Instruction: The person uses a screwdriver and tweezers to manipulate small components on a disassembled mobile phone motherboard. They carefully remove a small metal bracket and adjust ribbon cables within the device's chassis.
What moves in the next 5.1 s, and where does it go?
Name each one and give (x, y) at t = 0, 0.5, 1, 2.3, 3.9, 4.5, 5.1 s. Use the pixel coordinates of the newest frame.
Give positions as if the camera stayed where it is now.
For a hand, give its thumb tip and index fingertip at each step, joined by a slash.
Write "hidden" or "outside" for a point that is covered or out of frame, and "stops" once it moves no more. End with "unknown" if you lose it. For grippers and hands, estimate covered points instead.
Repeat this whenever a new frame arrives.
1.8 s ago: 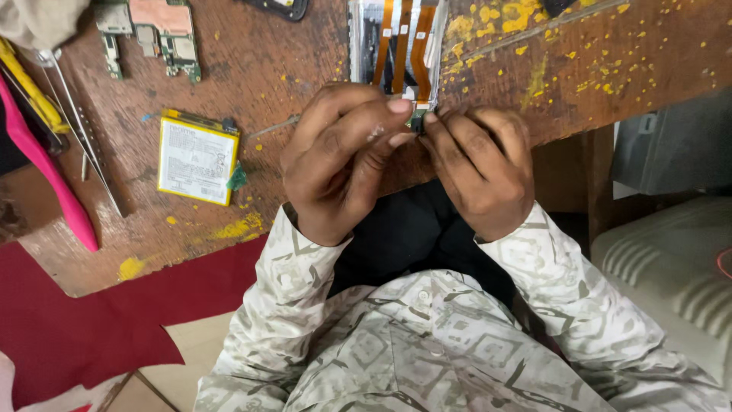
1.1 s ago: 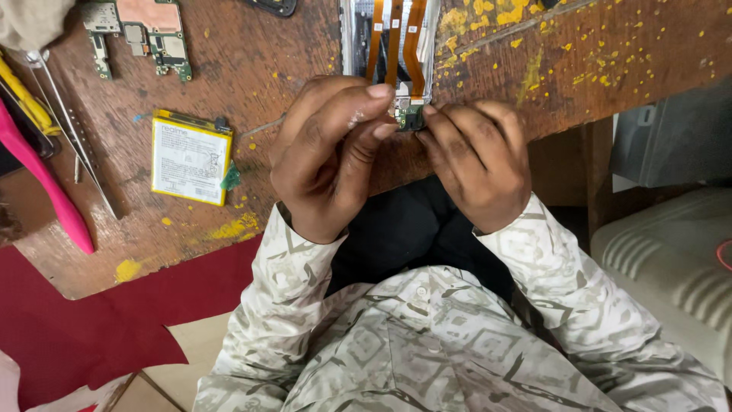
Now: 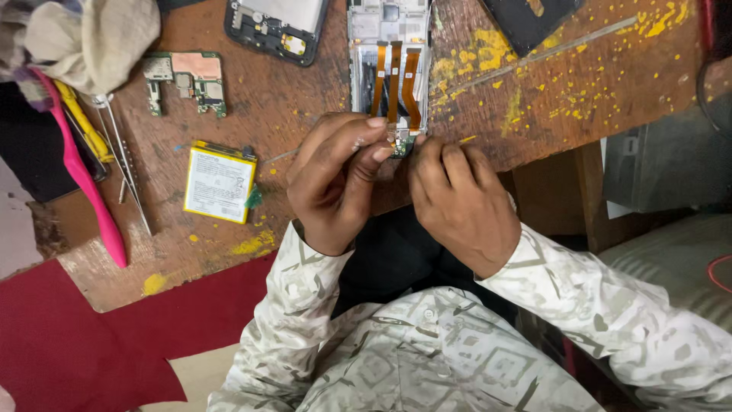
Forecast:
left hand: (385, 144)/(377, 121) (382, 144)/(374, 124) (383, 148)/(375, 125) (390, 152)/(385, 131) (384, 153)/(387, 131) (401, 131)/(408, 103) (353, 150)/(360, 127)
right hand: (427, 174)/(426, 143) (433, 179)/(429, 144) (439, 166)/(428, 137) (436, 173)/(426, 137) (706, 175)/outside (713, 172)/outside (513, 238)/(543, 216)

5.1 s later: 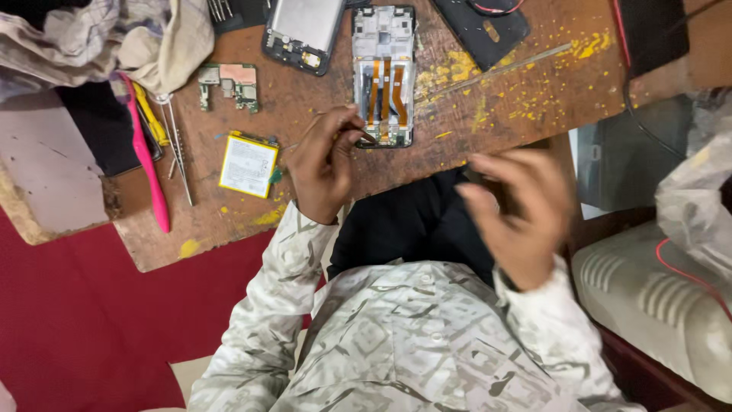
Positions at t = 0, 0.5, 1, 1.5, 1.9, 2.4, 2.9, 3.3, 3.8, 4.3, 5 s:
yellow-edged phone battery: (248, 165) (248, 165) (248, 165) (249, 149) (284, 118) (313, 74) (336, 35) (381, 51) (286, 81) (284, 133) (284, 133)
thin copper-colored screwdriver: (359, 133) (195, 165) (218, 153) (242, 117) stops
orange ribbon cables: (387, 93) (387, 93) (398, 112) (389, 138) (384, 106) (385, 83) (395, 132) (399, 137) (394, 121) (380, 98) (380, 98)
left hand: (348, 129)/(351, 106) (210, 166)/(185, 177) (227, 168)/(211, 164) (274, 160)/(214, 138) (280, 131)/(261, 118) (303, 91)/(286, 76) (307, 50)/(295, 23) (364, 53)/(364, 30) (262, 84)/(258, 69) (245, 121)/(236, 107) (219, 88)/(196, 59)
right hand: (467, 186)/(484, 164) (410, 136)/(424, 96) (386, 135)/(396, 103) (404, 136)/(384, 124) (398, 125)/(389, 101) (390, 117)/(407, 48) (386, 127)/(365, 107) (394, 131)/(376, 110) (401, 125)/(388, 99) (409, 129)/(417, 92) (441, 222)/(430, 217)

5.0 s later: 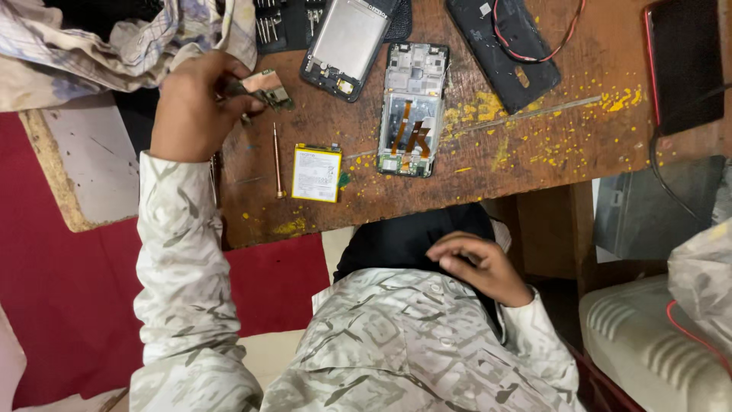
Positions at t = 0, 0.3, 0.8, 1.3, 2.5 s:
green motherboard with copper shield: (260, 88) (267, 78) (361, 93) (430, 131) (427, 158)
left hand: (255, 103)/(238, 75) (261, 93)/(241, 64) (337, 89)/(334, 68) (402, 123)/(407, 96) (409, 165)/(408, 133)
right hand: (446, 261)/(436, 253) (455, 222)/(451, 210) (455, 229)/(455, 215) (507, 178)/(489, 149) (446, 177)/(427, 156)

